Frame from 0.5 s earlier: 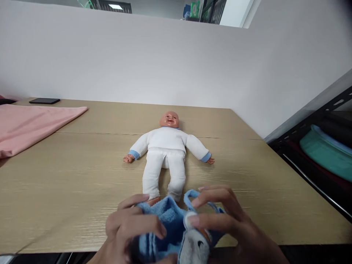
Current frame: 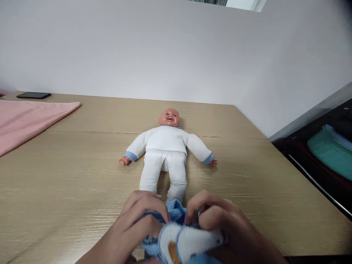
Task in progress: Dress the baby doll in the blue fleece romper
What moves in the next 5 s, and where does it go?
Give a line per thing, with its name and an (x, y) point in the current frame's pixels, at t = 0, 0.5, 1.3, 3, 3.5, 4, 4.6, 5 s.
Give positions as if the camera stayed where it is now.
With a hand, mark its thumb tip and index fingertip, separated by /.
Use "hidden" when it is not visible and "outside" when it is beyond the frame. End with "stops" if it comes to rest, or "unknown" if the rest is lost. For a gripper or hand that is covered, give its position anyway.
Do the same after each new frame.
blue fleece romper: (179, 236) (178, 233) (173, 237) (161, 242) (158, 240) (162, 233) (165, 216) (170, 220)
left hand: (165, 260)/(160, 245) outside/(186, 219) outside/(181, 224) (144, 234)/(144, 209) (141, 231)/(149, 213) (140, 220)/(140, 204) (144, 216)/(149, 190) (140, 214)/(141, 190)
right hand: (195, 245)/(208, 240) (185, 235)/(184, 215) (183, 256)/(185, 243) unknown

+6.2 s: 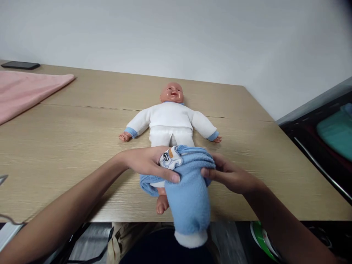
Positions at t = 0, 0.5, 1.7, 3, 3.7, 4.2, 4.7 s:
blue fleece romper: (183, 183) (181, 181) (189, 189) (187, 182) (187, 179) (187, 176) (182, 171)
right hand: (197, 174)/(185, 169) (194, 189)/(186, 184) (201, 192)/(198, 184) (196, 189)/(202, 179) (207, 188)/(204, 175) (210, 162)/(204, 161) (193, 138)/(192, 141)

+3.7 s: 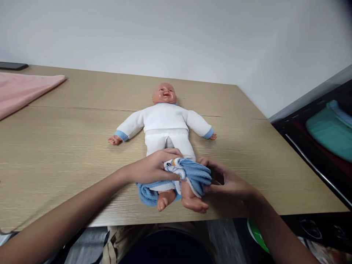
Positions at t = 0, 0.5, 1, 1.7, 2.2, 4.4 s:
blue fleece romper: (180, 178) (181, 176) (177, 171) (171, 160) (170, 148) (176, 153)
baby doll: (166, 128) (167, 128) (167, 128) (167, 128) (168, 132) (173, 135)
left hand: (187, 180)/(184, 177) (172, 176)/(177, 157) (155, 183)/(152, 182) (151, 141)/(148, 142) (155, 126)/(151, 130) (148, 145)/(150, 142)
right hand: (201, 187)/(198, 174) (203, 161)/(198, 160) (187, 138)/(186, 140) (186, 138)/(186, 138) (182, 122)/(184, 126) (197, 131)/(197, 139)

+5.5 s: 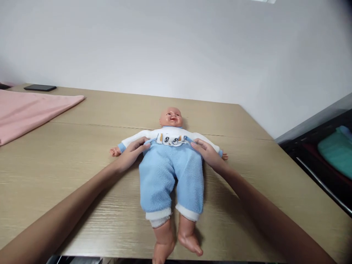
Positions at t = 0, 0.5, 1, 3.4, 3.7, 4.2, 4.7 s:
left hand: (152, 144)/(150, 148) (150, 157)/(155, 151) (152, 146)/(155, 150) unknown
right hand: (190, 144)/(189, 146) (193, 151)/(189, 151) unknown

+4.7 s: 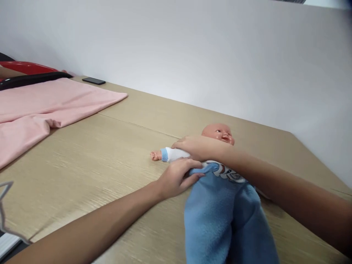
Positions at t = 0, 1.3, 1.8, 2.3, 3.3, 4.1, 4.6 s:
blue fleece romper: (225, 209) (221, 211) (216, 204) (221, 209) (225, 211) (217, 207) (223, 207)
baby doll: (223, 183) (217, 183) (214, 180) (217, 182) (220, 182) (216, 181) (225, 182)
left hand: (202, 176)/(202, 171) (197, 142)/(188, 146) (200, 143)/(200, 151) unknown
right hand: (183, 157)/(176, 156) (200, 147)/(201, 151) (200, 146)/(202, 148) (211, 153)/(212, 151) (244, 170)/(237, 165) (279, 196)/(284, 181) (261, 185)/(256, 177)

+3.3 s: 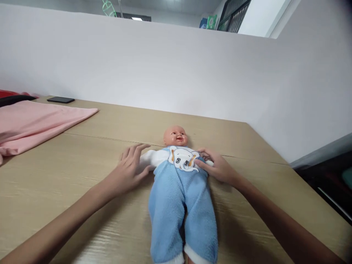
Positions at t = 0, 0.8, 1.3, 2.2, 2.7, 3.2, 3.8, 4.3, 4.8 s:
left hand: (151, 166)/(151, 149) (210, 166)/(209, 164) (213, 160)/(208, 158) (206, 158)/(199, 158) (196, 149)/(194, 151) (190, 148)/(193, 147) (192, 150)/(189, 145) (159, 168)/(157, 167) (156, 162)/(154, 169)
right hand: (194, 160)/(192, 157) (223, 175)/(226, 163) (205, 169)/(202, 163) (208, 161)/(206, 160) unknown

